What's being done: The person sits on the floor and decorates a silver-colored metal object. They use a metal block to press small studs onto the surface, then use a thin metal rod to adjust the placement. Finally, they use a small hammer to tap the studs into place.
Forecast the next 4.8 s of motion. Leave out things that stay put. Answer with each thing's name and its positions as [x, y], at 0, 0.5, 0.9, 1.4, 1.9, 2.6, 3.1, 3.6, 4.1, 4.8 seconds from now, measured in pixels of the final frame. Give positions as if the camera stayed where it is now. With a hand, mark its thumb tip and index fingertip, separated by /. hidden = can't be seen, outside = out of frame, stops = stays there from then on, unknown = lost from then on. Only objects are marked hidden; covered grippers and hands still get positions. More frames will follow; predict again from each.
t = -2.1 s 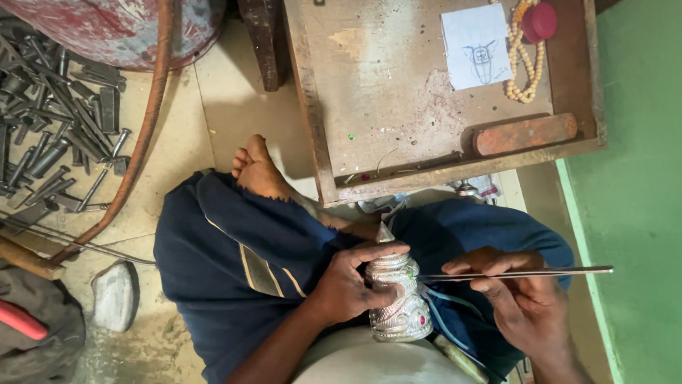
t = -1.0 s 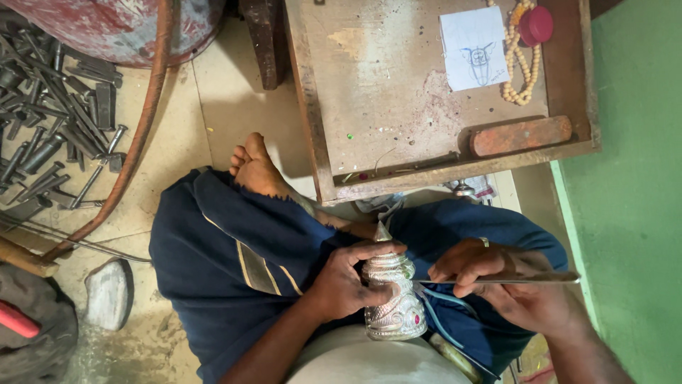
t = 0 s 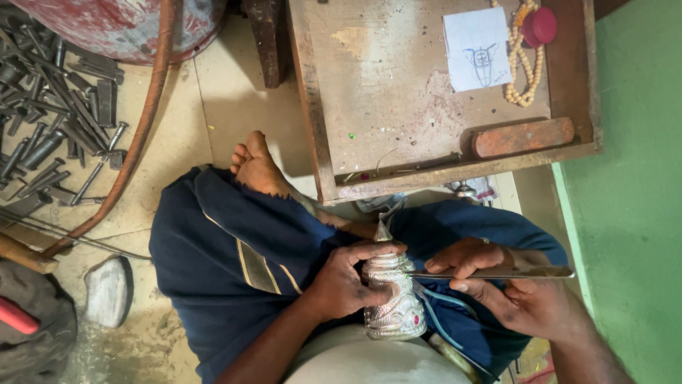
ornate silver crown: [392, 293] [392, 295] [392, 296] [393, 295] [395, 294] [359, 301] [357, 297] [357, 298] [357, 301] [356, 306]
long metal tweezers: [492, 274] [504, 274] [500, 282] [489, 295] [485, 287] [506, 301] [489, 263] [479, 250] [477, 247] [472, 282]
left hand: [392, 292]/[402, 253] [392, 292]/[401, 253] [396, 293]/[401, 252] [394, 292]/[402, 252] [400, 289]/[406, 249] [368, 267]/[395, 255] [371, 268]/[389, 256] [368, 269]/[387, 252] [373, 272]/[391, 259] [374, 284]/[383, 275]
right hand: [457, 285]/[458, 275] [469, 288]/[470, 275] [465, 289]/[465, 282] [459, 293]/[455, 289] [461, 296]/[452, 292] [454, 285]/[476, 274] [440, 258]/[435, 254] [432, 253]/[427, 252] [425, 253]/[424, 255] [419, 273]/[409, 266]

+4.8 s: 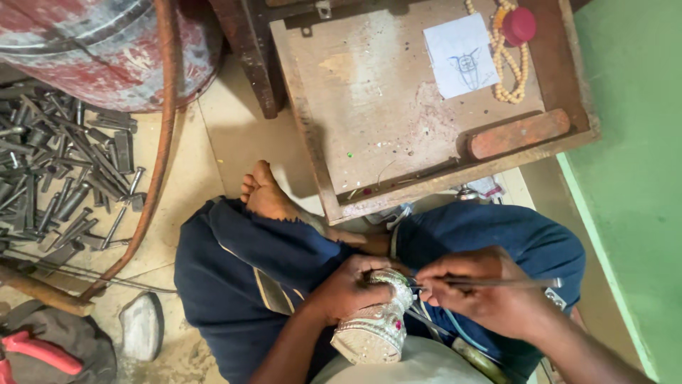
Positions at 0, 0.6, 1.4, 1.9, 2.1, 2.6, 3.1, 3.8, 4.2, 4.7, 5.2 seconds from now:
ornate silver crown: [377, 318] [376, 318] [372, 280] [343, 180] [354, 177] [365, 178] [364, 181] [377, 180] [378, 185] stops
long metal tweezers: [488, 283] [501, 334] [546, 292] [540, 223] [496, 226] [488, 229] [497, 224] [496, 215] [494, 211] [498, 216] [504, 222]
left hand: [392, 294]/[400, 284] [389, 297]/[409, 280] [414, 233]/[392, 209] [394, 144]/[347, 136] [412, 142]/[387, 127] [415, 158]/[406, 135] [415, 159]/[406, 134] [437, 174]/[416, 127] [436, 178]/[422, 128] [443, 173]/[427, 131] [439, 169]/[424, 131]
right hand: [434, 279]/[424, 273] [440, 303]/[430, 287] [490, 252]/[474, 233] [504, 172]/[489, 157] [462, 193]/[458, 174] [455, 195]/[446, 179] [458, 192]/[452, 173] [471, 185]/[451, 174] [473, 184]/[449, 175] [470, 193]/[452, 176] [476, 194]/[459, 177]

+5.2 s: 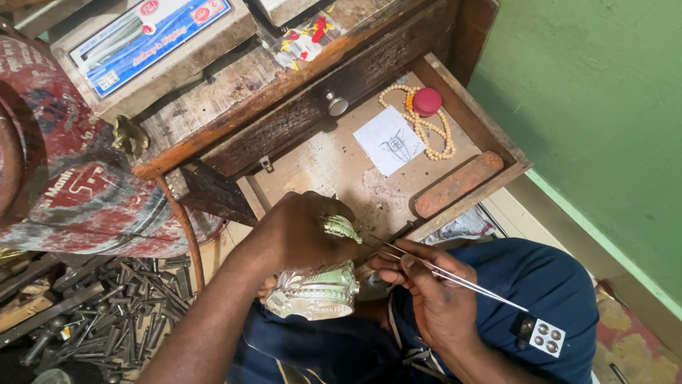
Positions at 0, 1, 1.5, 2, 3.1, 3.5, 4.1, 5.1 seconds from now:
ornate silver crown: [318, 279] [304, 284] [351, 352] [381, 358] [395, 352] [394, 353] [395, 352] [398, 356]
long metal tweezers: [445, 274] [435, 256] [489, 263] [670, 313] outside outside outside hidden
left hand: [354, 254]/[347, 222] [325, 242]/[323, 237] [341, 359]/[329, 305] [369, 358]/[361, 309] [383, 353]/[381, 309] [385, 353]/[381, 309] [383, 355]/[381, 310] [393, 357]/[395, 311]
right hand: [409, 258]/[397, 244] [390, 245]/[384, 231] [445, 263]/[435, 252] [614, 304]/[607, 305] [616, 328]/[612, 314] [620, 330]/[619, 317] [658, 374]/outside [614, 354]/[609, 342]

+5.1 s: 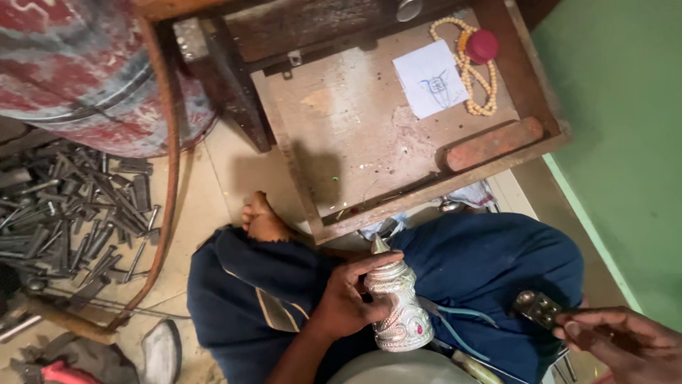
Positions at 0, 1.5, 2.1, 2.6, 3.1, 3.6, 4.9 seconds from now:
ornate silver crown: [397, 303] [403, 326] [404, 330] [403, 335] [404, 331] [400, 321] [397, 318]
left hand: [392, 303]/[400, 260] [395, 319]/[411, 276] [397, 322]/[413, 281] [402, 316]/[411, 284] [402, 307]/[410, 283] [396, 297]/[404, 275] [378, 279]/[392, 272]
right hand: [576, 328]/[575, 318] [425, 314]/[422, 301] [424, 319]/[418, 301] [422, 324]/[415, 301] [417, 316]/[414, 299] [421, 300]/[413, 290] [414, 282]/[407, 275]

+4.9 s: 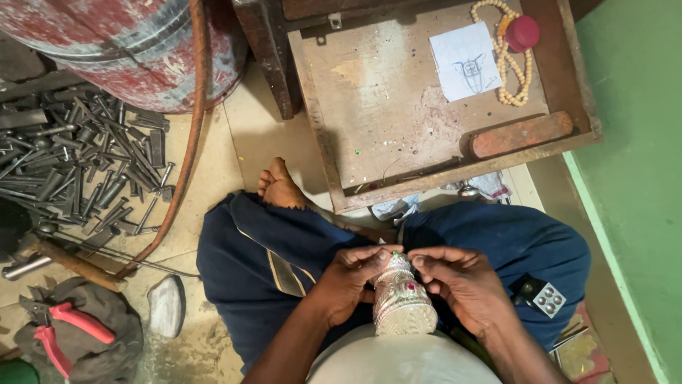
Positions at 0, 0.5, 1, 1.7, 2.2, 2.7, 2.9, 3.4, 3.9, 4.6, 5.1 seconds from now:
ornate silver crown: [401, 294] [403, 294] [397, 298] [402, 296] [402, 295] [402, 294] [401, 296] [401, 296] [401, 296] [401, 295] [412, 304]
yellow-handled hand tool: [469, 345] [469, 345] [469, 345] [509, 259] [433, 236] [435, 235] [420, 243] [420, 240] [422, 240] [443, 235] [497, 280]
left hand: [387, 255]/[401, 251] [387, 251]/[400, 250] [379, 256]/[395, 254] [388, 252]/[402, 252] [388, 251]/[402, 254] [388, 252]/[403, 253] [387, 253]/[400, 253] [386, 253]/[399, 254] [386, 252]/[400, 253] [387, 254]/[400, 254] [416, 284]/[429, 276]
right hand: [421, 263]/[414, 255] [462, 264]/[456, 253] [522, 327]/[516, 311] [507, 283]/[539, 235] [427, 250]/[452, 206] [433, 246]/[459, 201] [420, 253]/[443, 213] [431, 250]/[455, 209] [433, 244]/[461, 205] [436, 246]/[461, 204] [470, 281]/[459, 269]

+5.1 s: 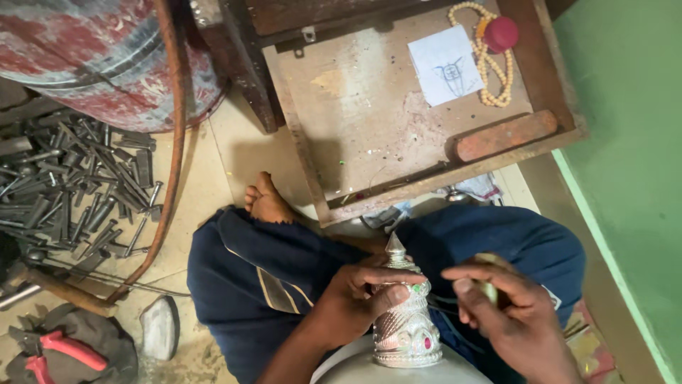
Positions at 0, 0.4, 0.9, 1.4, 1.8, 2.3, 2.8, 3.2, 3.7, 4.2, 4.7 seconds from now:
ornate silver crown: [403, 315] [409, 330] [410, 334] [410, 336] [397, 309] [395, 306] [410, 320] [415, 333] stops
yellow-handled hand tool: [487, 286] [473, 301] [474, 311] [474, 314] [484, 343] [488, 353] [515, 298] [498, 307] [461, 299] [527, 313] [506, 302]
left hand: [406, 294]/[419, 285] [415, 322]/[427, 297] [417, 340]/[427, 310] [412, 336]/[424, 313] [383, 273]/[397, 267] [376, 259]/[391, 259] [384, 261]/[405, 259] [398, 301]/[416, 292] [400, 301]/[415, 297] [406, 308]/[419, 295] [408, 311]/[423, 297]
right hand: [461, 287]/[449, 275] [443, 317]/[434, 307] [436, 329]/[438, 319] [444, 327]/[440, 315] [489, 341]/[472, 292] [494, 378]/[483, 312] [510, 317]/[538, 255] [514, 322]/[559, 285] [489, 295]/[489, 253] [529, 316]/[540, 259] [582, 301]/[521, 284]

